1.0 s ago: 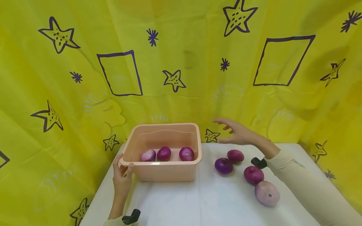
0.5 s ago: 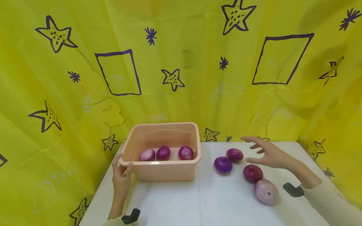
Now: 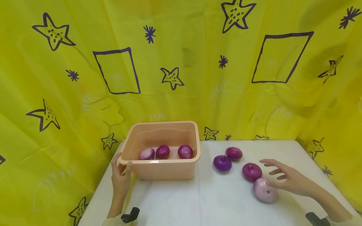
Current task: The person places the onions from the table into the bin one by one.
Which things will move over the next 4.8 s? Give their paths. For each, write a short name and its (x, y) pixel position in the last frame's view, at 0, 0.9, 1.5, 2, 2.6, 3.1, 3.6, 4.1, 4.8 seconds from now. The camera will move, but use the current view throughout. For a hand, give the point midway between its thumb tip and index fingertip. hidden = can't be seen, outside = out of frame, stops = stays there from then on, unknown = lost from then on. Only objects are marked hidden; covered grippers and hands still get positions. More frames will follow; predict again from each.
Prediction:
pale pink onion: (265, 190) (264, 190) (267, 186) (265, 160) (261, 136) (257, 126) (248, 123) (219, 119) (175, 123)
right hand: (267, 173) (268, 187) (269, 182) (268, 158) (264, 135) (260, 124) (251, 120) (222, 117) (177, 121)

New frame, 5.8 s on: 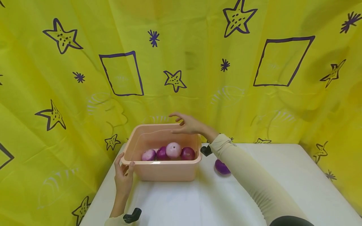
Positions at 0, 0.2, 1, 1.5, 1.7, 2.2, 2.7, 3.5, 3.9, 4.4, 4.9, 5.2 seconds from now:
round magenta onion: (254, 175) (254, 175) (254, 175) (254, 175) (254, 175) (254, 175) (254, 175) (254, 174) (254, 174) (255, 169) (255, 148) (254, 134)
right hand: (173, 124) (175, 124) (215, 131) (243, 141) (251, 145) (257, 150) (255, 163) (255, 175) (255, 175) (257, 170) (257, 149) (255, 136)

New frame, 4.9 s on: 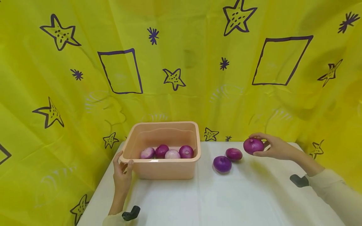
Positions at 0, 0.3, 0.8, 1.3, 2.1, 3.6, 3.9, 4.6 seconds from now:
round magenta onion: (253, 146) (252, 132) (246, 118) (229, 116) (180, 121) (175, 146) stops
right hand: (255, 148) (253, 134) (248, 119) (230, 117) (180, 122) (179, 124) (195, 125) (221, 132)

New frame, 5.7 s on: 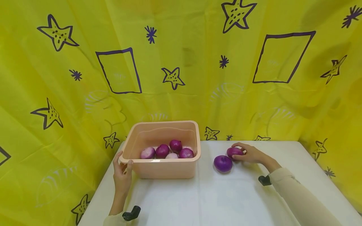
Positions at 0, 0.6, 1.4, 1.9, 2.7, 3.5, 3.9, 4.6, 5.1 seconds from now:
flat magenta onion: (235, 153) (235, 153) (237, 139) (237, 123) (229, 116) (193, 118) (172, 126) (165, 128) (160, 156)
right hand: (235, 153) (235, 153) (238, 140) (238, 124) (230, 117) (193, 120) (172, 127) (163, 131) (164, 128)

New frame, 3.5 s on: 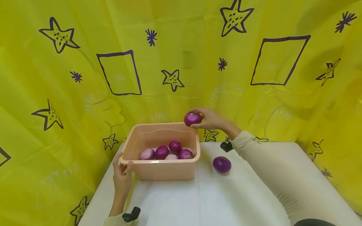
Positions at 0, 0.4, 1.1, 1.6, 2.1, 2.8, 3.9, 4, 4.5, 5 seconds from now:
flat magenta onion: (193, 119) (173, 126) (165, 129) (160, 157) stops
right hand: (192, 121) (171, 129) (163, 132) (164, 129) (180, 122) (210, 124) (224, 162) (224, 163) stops

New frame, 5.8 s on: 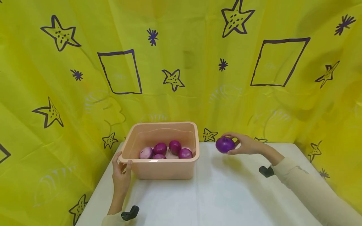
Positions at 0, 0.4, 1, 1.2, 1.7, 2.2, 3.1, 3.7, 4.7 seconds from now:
dark purple onion: (225, 145) (223, 129) (219, 122) (215, 121) (193, 120) (172, 124) (164, 131) (171, 153) (171, 153)
right hand: (228, 146) (226, 131) (222, 123) (217, 122) (196, 121) (174, 125) (165, 131) (169, 129) (248, 135)

